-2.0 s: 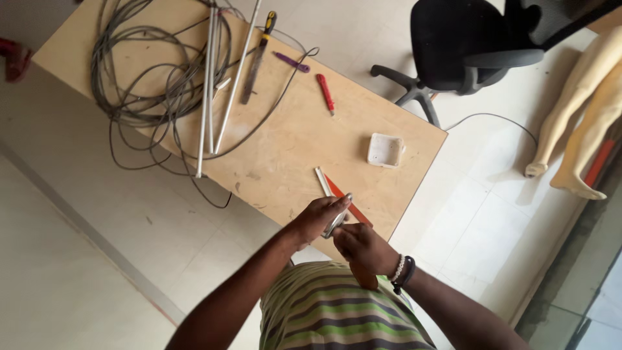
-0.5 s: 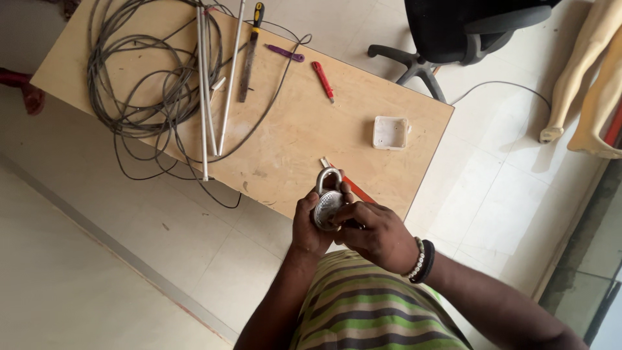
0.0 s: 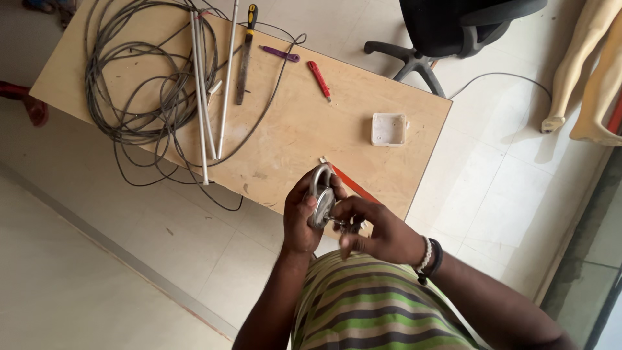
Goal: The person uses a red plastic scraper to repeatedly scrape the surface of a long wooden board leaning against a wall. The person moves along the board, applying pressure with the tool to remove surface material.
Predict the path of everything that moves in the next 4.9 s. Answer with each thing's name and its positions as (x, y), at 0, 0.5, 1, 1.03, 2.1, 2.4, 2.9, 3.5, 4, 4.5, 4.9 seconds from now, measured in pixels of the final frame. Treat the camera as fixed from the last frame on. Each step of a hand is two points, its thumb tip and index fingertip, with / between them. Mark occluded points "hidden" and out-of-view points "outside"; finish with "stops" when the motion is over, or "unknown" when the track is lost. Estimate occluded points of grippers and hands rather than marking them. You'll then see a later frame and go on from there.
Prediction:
silver round padlock: (322, 201) (326, 202) (327, 197) (326, 197) (333, 199) (335, 201) (332, 194) (343, 216) (335, 206) (369, 200) (404, 192)
keys with brown leather fob: (344, 226) (339, 228) (345, 206) (345, 206) (345, 217) (346, 222) (344, 216) (346, 237) (351, 226) (386, 258) (415, 245)
left hand: (312, 199)/(329, 167) (321, 203)/(335, 170) (320, 181)/(333, 175) (318, 181)/(332, 176) (334, 195)/(338, 174) (320, 194)/(340, 177) (314, 179)/(336, 172) (336, 190)/(353, 202) (311, 189)/(336, 190) (352, 187)/(371, 184) (393, 176)/(400, 183)
right hand: (344, 243)/(337, 219) (339, 232)/(333, 246) (346, 214)/(344, 210) (345, 213)/(341, 207) (337, 221)/(338, 231) (340, 228)/(351, 234) (337, 221)/(346, 228) (361, 207)/(354, 196) (372, 208)/(367, 196) (381, 222)/(377, 240) (399, 224)/(397, 230)

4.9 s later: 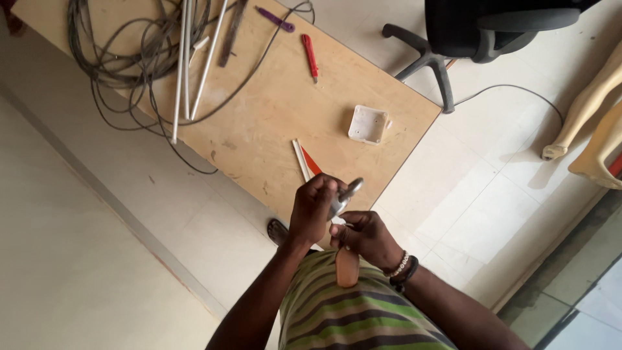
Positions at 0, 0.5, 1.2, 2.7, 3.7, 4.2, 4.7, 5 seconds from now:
silver round padlock: (342, 199) (335, 182) (364, 192) (315, 206) (326, 219) (285, 171) (267, 142) (267, 142)
keys with brown leather fob: (345, 253) (351, 202) (369, 256) (449, 216) (441, 195) (348, 140) (322, 92) (322, 92)
flat red scraper blade: (313, 165) (313, 165) (313, 165) (313, 165) (313, 165) (313, 165) (320, 161) (327, 169)
short white plastic strip: (302, 163) (302, 163) (302, 163) (302, 163) (302, 163) (302, 163) (302, 163) (309, 175)
left hand: (333, 181)/(343, 189) (334, 172)/(340, 166) (391, 197)/(383, 196) (310, 192)/(332, 187) (323, 213)/(324, 206) (280, 168)/(274, 165) (304, 173)/(279, 163) (315, 179)/(302, 165)
right hand: (334, 230)/(332, 235) (353, 207)/(350, 204) (359, 222)/(358, 239) (463, 213)/(453, 219) (444, 174)/(436, 172) (356, 127)/(355, 130) (335, 178)/(339, 171) (341, 185)/(343, 181)

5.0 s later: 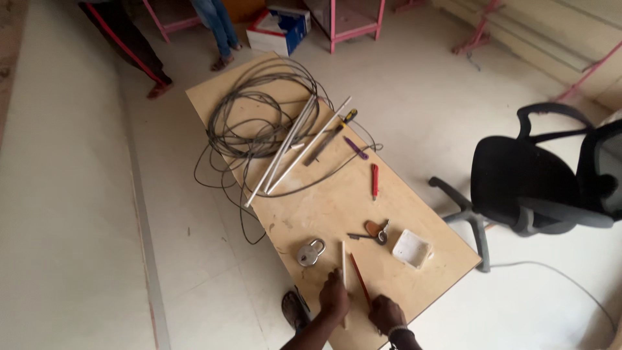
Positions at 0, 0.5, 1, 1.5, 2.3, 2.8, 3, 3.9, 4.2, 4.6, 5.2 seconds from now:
flat red scraper blade: (362, 281) (400, 309) (334, 313) (214, 345) (156, 193) (148, 164) (98, 148) outside outside outside outside
short white plastic strip: (344, 277) (339, 295) (305, 304) (200, 338) (152, 213) (112, 135) (112, 135) hidden hidden hidden hidden
left hand: (346, 288)/(341, 268) (338, 293)/(338, 296) (320, 302)/(321, 308) (235, 336)/(240, 326) (198, 233)/(203, 231) (203, 181)/(221, 183) (177, 176)/(192, 182) (32, 228)/(49, 218) (35, 211)/(47, 204) (13, 194)/(27, 191) outside
right hand: (369, 307)/(372, 303) (380, 314)/(383, 311) (365, 322)/(361, 321) (289, 328)/(286, 336) (236, 222)/(237, 233) (227, 215)/(219, 220) (193, 204)/(197, 200) (57, 214)/(74, 216) (19, 208)/(32, 220) (4, 188)/(14, 196) outside/(13, 188)

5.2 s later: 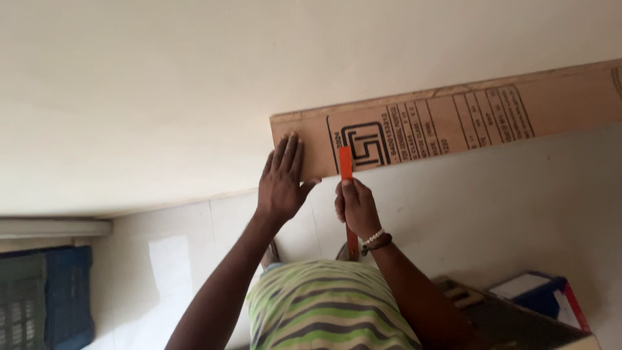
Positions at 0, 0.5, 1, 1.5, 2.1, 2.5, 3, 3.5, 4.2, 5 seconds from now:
flat red scraper blade: (349, 199) (348, 199) (382, 223) (416, 227) (381, 210) (379, 213) (443, 178) (468, 170) (472, 250) (528, 173)
left hand: (321, 181)/(297, 139) (321, 180)/(298, 138) (352, 204)/(320, 154) (330, 172)/(290, 135) (363, 233)/(366, 245) (379, 229)/(384, 244) (434, 195)/(447, 212) (468, 190)/(469, 206) (433, 175)/(435, 129) (452, 164)/(444, 118)
right hand: (346, 179)/(339, 195) (346, 179)/(338, 196) (375, 209)/(370, 202) (421, 212)/(416, 198) (382, 204)/(377, 193) (385, 204)/(368, 215) (445, 174)/(427, 190) (469, 168)/(455, 184) (479, 244)/(467, 234) (532, 171)/(533, 148)

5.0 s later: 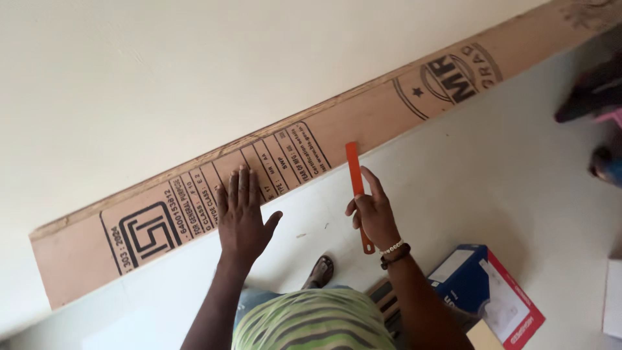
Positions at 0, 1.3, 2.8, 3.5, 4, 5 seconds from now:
flat red scraper blade: (360, 197) (295, 197) (224, 241) (90, 329) (229, 251) (317, 183)
left hand: (281, 212)/(250, 170) (213, 222)/(154, 193) (88, 256)/(98, 243) (87, 334)/(148, 327) outside/(173, 341) (224, 218)/(177, 193)
right hand: (360, 196)/(359, 169) (295, 197)/(296, 173) (219, 248)/(220, 216) (92, 349)/(97, 308) (229, 267)/(228, 278) (322, 187)/(317, 168)

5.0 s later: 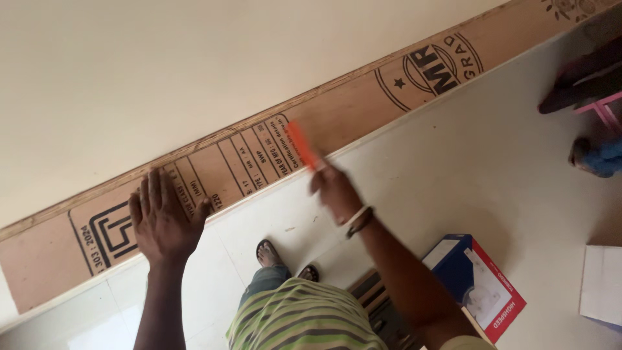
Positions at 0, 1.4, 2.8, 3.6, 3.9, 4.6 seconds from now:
flat red scraper blade: (311, 162) (433, 108) (421, 113) (405, 122) (406, 124) (397, 118)
left hand: (209, 198)/(158, 171) (296, 141)/(247, 114) (356, 130)/(352, 85) (357, 127)/(357, 85) stops
right hand: (316, 167)/(312, 146) (428, 109)/(429, 82) (420, 116)/(423, 97) (407, 122)/(399, 137) (405, 124)/(400, 136) (394, 129)/(394, 145)

